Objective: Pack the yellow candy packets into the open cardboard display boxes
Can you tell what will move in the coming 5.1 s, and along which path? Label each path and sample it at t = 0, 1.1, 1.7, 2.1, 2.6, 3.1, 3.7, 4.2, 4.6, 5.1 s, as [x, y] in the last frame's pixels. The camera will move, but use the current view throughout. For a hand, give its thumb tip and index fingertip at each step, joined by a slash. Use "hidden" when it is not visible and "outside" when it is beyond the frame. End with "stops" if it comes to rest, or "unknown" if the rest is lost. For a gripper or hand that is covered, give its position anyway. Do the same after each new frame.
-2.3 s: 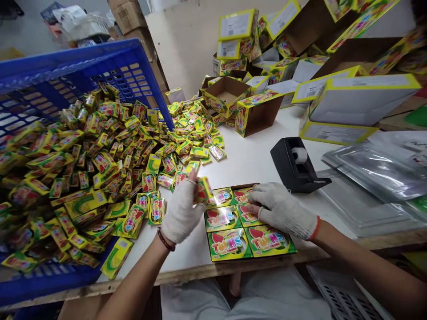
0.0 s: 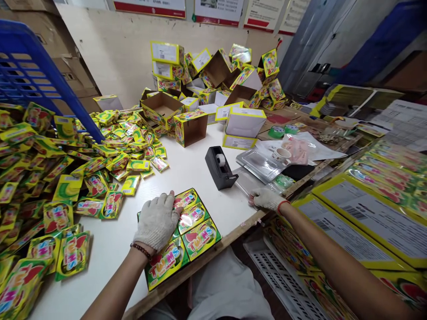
clear plastic box lid: [252, 184] [252, 184] [252, 184] [250, 185] [250, 186] [221, 204] [180, 229] stops
left hand: [178, 206]/[173, 194] [177, 205]/[173, 195] [177, 206]/[172, 197] [177, 206]/[172, 196] [177, 206]/[173, 196] [146, 177]/[122, 135] [143, 206]/[142, 219] [182, 210]/[185, 201] [206, 215]/[202, 197] [213, 221]/[202, 197]
right hand: [251, 201]/[253, 201] [267, 181]/[264, 182] [252, 201]/[252, 201] [253, 200]/[253, 202] [261, 195]/[258, 196] unknown

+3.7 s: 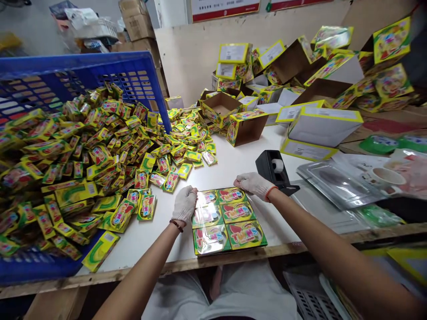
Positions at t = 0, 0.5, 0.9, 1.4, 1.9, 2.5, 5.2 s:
filled candy display box: [225, 220] [225, 220] [225, 220] [225, 220] [225, 220] [225, 220] [224, 193]
clear plastic box lid: [225, 218] [226, 220] [226, 218] [226, 217] [224, 218] [224, 218] [224, 191]
left hand: [196, 188]/[194, 198] [229, 203]/[232, 195] [253, 215]/[250, 196] [260, 223]/[250, 197] [259, 223]/[250, 197] [260, 223]/[250, 196] [222, 222]/[234, 217]
right hand: [235, 184]/[236, 189] [244, 199]/[238, 191] [264, 234]/[253, 224] [279, 216]/[273, 218] [289, 179]/[292, 186] [282, 198]/[289, 205] [289, 201]/[291, 211]

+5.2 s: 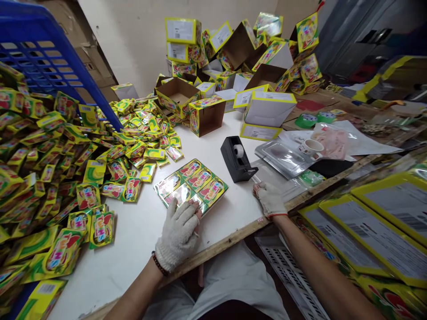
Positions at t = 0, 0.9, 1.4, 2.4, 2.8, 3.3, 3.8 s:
left hand: [193, 222]/[204, 214] [205, 214]/[203, 213] [189, 197]/[187, 194] [197, 229]/[200, 232] [199, 222]/[200, 229] [194, 227]/[201, 229] [193, 230]/[199, 215]
right hand: [251, 182]/[253, 190] [203, 219]/[211, 222] [211, 184]/[216, 193] [248, 163]/[247, 167] [254, 173]/[257, 179] [245, 186]/[253, 195] [202, 220]/[212, 232]

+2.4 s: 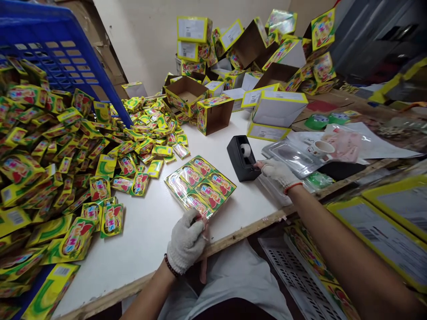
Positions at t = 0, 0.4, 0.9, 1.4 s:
left hand: [203, 224]/[206, 228] [205, 218]/[206, 225] [201, 223]/[207, 224] [199, 225]/[206, 211]
right hand: [255, 163]/[253, 167] [261, 173]/[263, 179] [251, 185]/[259, 195] [209, 215]/[218, 228]

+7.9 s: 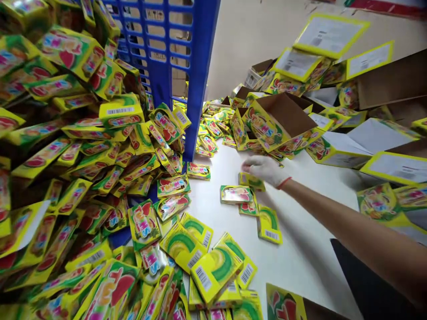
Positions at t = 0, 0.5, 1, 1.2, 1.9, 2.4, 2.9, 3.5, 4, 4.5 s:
bunch of loose yellow candy packets: [243, 194] [236, 200] [198, 234] [201, 238] [201, 238] [201, 238] [201, 238] hidden hidden hidden
right hand: [245, 168]/[243, 169] [251, 185]/[249, 174] [205, 311]/[200, 234] unknown

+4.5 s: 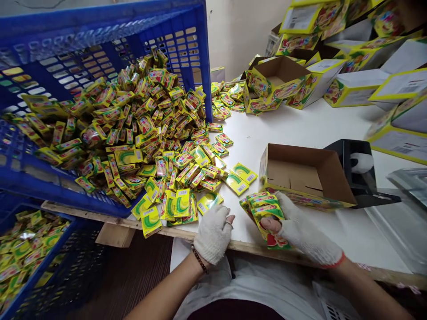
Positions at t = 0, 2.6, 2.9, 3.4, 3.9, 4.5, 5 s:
open cardboard display box: [304, 177] [309, 205] [304, 213] [297, 219] stops
stack of yellow candy packets: [266, 217] [310, 196] [283, 224] [282, 230] [283, 226] stops
small stack of yellow candy packets: [241, 179] [241, 179] [241, 179] [241, 179] [239, 174] [238, 160] [245, 150]
left hand: [231, 215]/[233, 215] [270, 215]/[273, 207] [260, 237]/[255, 208] [242, 197]/[236, 182] [224, 184]/[225, 175] [219, 170]/[216, 170] [242, 165]/[243, 160]
right hand: [254, 217]/[254, 200] [313, 206]/[293, 196] [269, 225]/[274, 228] [264, 220]/[273, 228] [240, 175]/[236, 164] [232, 154]/[228, 160] unknown

